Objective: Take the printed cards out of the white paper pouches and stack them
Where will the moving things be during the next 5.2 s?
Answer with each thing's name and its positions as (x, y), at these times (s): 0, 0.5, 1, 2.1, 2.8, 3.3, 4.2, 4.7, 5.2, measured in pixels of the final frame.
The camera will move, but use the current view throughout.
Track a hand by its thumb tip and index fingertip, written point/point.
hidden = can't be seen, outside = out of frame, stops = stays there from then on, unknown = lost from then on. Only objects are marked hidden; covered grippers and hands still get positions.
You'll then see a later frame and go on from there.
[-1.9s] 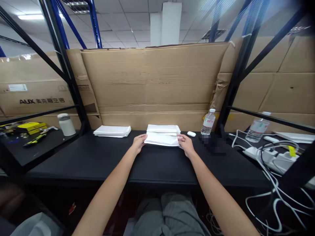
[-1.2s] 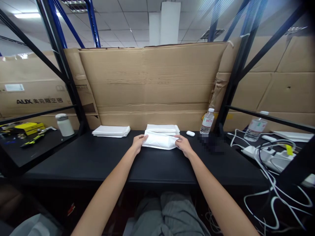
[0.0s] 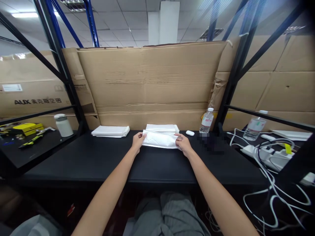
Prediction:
white paper pouch: (160, 140) (160, 138) (161, 155) (155, 153) (152, 153) (153, 155) (155, 156) (157, 157) (157, 157)
printed card: hidden (179, 139) (178, 140) (189, 141) (178, 149) stops
left hand: (147, 134)/(146, 134) (145, 134)/(144, 134) (148, 136)/(151, 137) (153, 148)/(157, 139) (149, 141)/(150, 135) (153, 150)/(160, 144) (158, 152)/(160, 147) (158, 148)/(160, 146) (157, 148)/(158, 146)
right hand: (176, 143)/(175, 135) (179, 137)/(183, 132) (179, 137)/(180, 134) (198, 135)/(200, 135) (178, 141)/(180, 135) (177, 142)/(174, 138) (175, 140)/(173, 138) (176, 135)/(175, 135) (175, 135)/(174, 133)

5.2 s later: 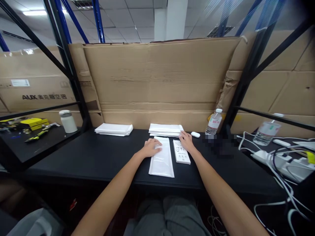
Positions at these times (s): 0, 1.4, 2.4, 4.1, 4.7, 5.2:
white paper pouch: (166, 128) (167, 130) (156, 132) (158, 137) (159, 132) (163, 133)
left hand: (161, 149)/(162, 146) (160, 146)/(161, 143) (147, 129)/(147, 126) (149, 129)/(154, 130) (146, 129)/(148, 127) (132, 125)/(152, 126)
right hand: (180, 136)/(178, 133) (183, 133)/(183, 136) (177, 138)/(173, 138) (178, 143)/(173, 144) (184, 137)/(183, 130) (189, 133)/(191, 130)

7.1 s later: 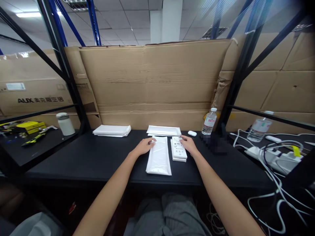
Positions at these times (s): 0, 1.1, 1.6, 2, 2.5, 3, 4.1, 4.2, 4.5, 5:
white paper pouch: (164, 130) (164, 130) (164, 130) (164, 130) (164, 130) (163, 130) (153, 129) (151, 129) (150, 129) (153, 131)
right hand: (181, 140)/(180, 136) (181, 141)/(179, 137) (181, 141)/(179, 137) (181, 140)/(179, 137) (181, 136)/(180, 133) (179, 134)/(178, 133) (169, 140)/(164, 132) (171, 139)/(166, 131) (173, 137)/(168, 134) (169, 137)/(168, 132)

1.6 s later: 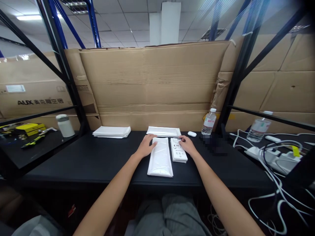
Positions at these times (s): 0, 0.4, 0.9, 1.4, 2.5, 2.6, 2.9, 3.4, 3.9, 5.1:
white paper pouch: (164, 131) (164, 131) (164, 131) (162, 131) (153, 130) (151, 130) (150, 130) (153, 132) (156, 133) (159, 133)
left hand: (156, 142)/(158, 138) (163, 154)/(164, 149) (164, 160)/(165, 149) (162, 166)/(166, 150) (157, 140)/(150, 129) (152, 137)/(146, 127) (141, 131)/(133, 124) (141, 128)/(128, 126) (137, 127)/(138, 127) (141, 130)/(140, 130)
right hand: (181, 142)/(178, 138) (180, 140)/(179, 138) (180, 137)/(180, 134) (178, 135)/(178, 133) (169, 141)/(163, 133) (170, 140)/(165, 132) (172, 137)/(168, 135) (169, 138)/(168, 133) (169, 140)/(167, 135) (188, 129)/(187, 130)

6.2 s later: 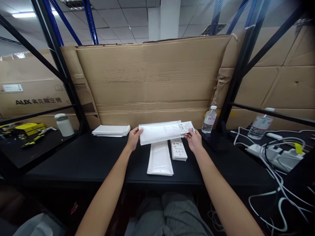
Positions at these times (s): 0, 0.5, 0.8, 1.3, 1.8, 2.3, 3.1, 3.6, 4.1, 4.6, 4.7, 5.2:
left hand: (143, 130)/(143, 130) (143, 130)/(144, 131) (144, 131)/(144, 134) (143, 129)/(144, 133) (143, 132)/(140, 137) (143, 132)/(140, 138) (145, 130)/(144, 134) (145, 132)/(145, 134) (146, 131)/(146, 134) (148, 133)/(145, 137) (147, 133)/(144, 137) (148, 131)/(147, 133)

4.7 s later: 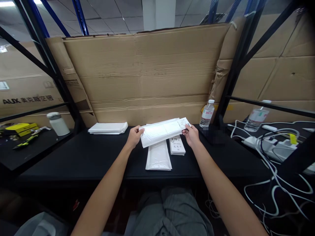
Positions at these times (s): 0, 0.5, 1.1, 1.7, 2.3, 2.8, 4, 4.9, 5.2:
white paper pouch: (161, 132) (161, 131) (160, 131) (161, 130) (153, 126) (152, 126) (166, 125) (163, 133) (162, 138)
printed card: (184, 123) (185, 124) (186, 123) (188, 124) (185, 127) (178, 139) (178, 144) stops
left hand: (145, 129)/(142, 133) (145, 127)/(145, 130) (143, 127)/(143, 131) (142, 126)/(142, 132) (133, 124)/(134, 128) (131, 124)/(132, 128) (144, 127)/(143, 128) (143, 128)/(150, 124) (151, 136)/(155, 128)
right hand: (185, 124)/(187, 125) (186, 124)/(188, 125) (188, 124)/(190, 125) (191, 124)/(193, 126) (192, 125)/(193, 127) (180, 129)/(180, 127) (183, 124)/(183, 124) (181, 126)/(185, 121) (180, 125)/(181, 121)

